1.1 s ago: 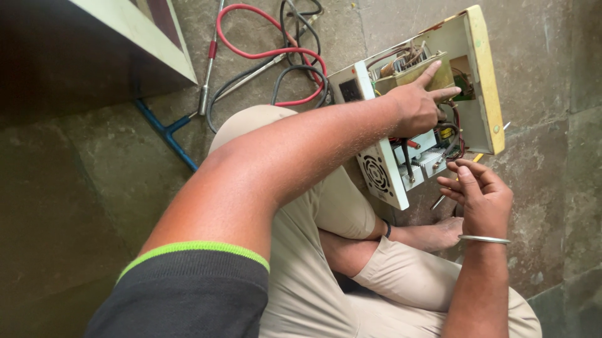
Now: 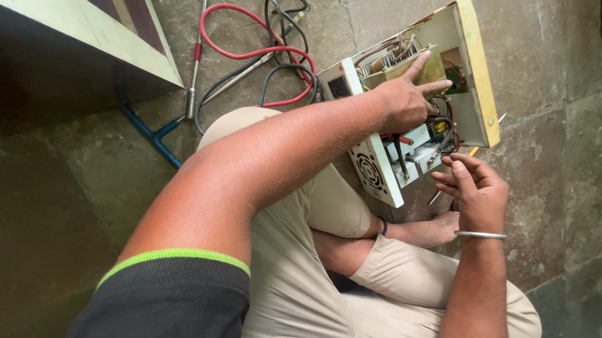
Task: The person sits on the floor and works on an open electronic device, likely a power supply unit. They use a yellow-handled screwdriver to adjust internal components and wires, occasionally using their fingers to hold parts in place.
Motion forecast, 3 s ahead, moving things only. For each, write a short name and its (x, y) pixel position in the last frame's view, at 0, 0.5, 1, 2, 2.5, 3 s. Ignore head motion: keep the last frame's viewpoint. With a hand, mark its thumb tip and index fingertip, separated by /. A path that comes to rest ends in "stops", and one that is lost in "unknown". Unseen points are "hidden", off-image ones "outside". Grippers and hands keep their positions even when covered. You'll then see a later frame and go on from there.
left hand: (405, 122)/(394, 128) (403, 121)/(396, 126) (397, 128)/(385, 131) (380, 80)/(426, 37) (380, 77)/(411, 31) (384, 66)/(397, 27)
right hand: (457, 163)/(453, 155) (454, 163)/(450, 156) (456, 161)/(450, 154) (460, 161)/(454, 151) (466, 161)/(461, 149) (481, 164)/(474, 149)

